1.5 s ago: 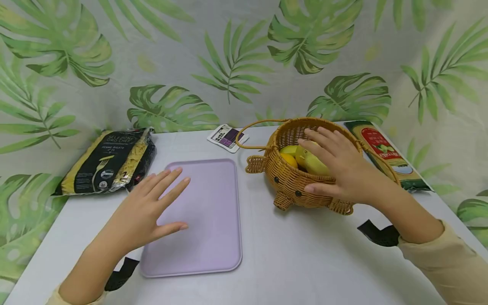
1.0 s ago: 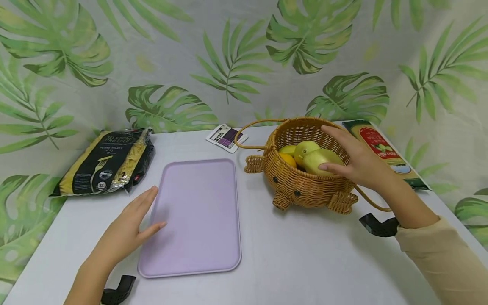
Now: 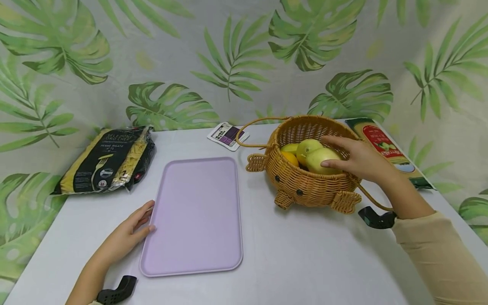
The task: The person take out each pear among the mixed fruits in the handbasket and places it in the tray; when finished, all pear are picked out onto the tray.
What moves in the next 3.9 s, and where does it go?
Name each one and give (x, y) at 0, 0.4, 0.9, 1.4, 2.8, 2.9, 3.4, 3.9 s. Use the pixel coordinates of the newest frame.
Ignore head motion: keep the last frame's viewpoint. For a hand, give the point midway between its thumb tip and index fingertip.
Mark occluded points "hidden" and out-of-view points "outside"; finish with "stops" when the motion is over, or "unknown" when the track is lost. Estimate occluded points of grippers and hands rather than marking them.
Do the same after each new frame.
pale yellow-green pear: (323, 161) (323, 161) (324, 161) (325, 161) (332, 146) (331, 145) (300, 156) (222, 173)
right hand: (323, 151) (320, 154) (317, 156) (317, 157) (332, 141) (331, 140) (300, 151) (223, 165)

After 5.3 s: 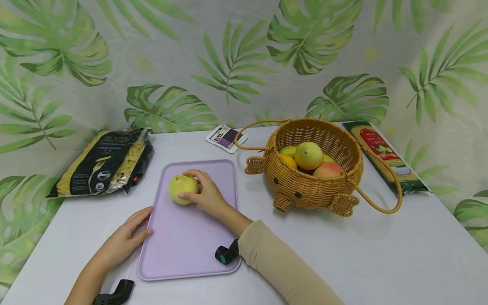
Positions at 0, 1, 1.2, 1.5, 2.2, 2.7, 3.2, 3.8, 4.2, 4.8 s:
right hand: (185, 184) (187, 181) (192, 178) (221, 175) (328, 152) (334, 126) (325, 131) (317, 140) (315, 143) (309, 145)

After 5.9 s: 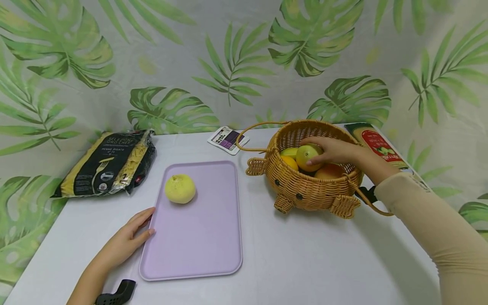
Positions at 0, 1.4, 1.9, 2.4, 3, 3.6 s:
round yellow-green pear: (309, 158) (335, 130) (311, 147) (233, 180) (217, 185) (209, 186)
right hand: (305, 153) (330, 123) (308, 138) (233, 169) (216, 175) (210, 176)

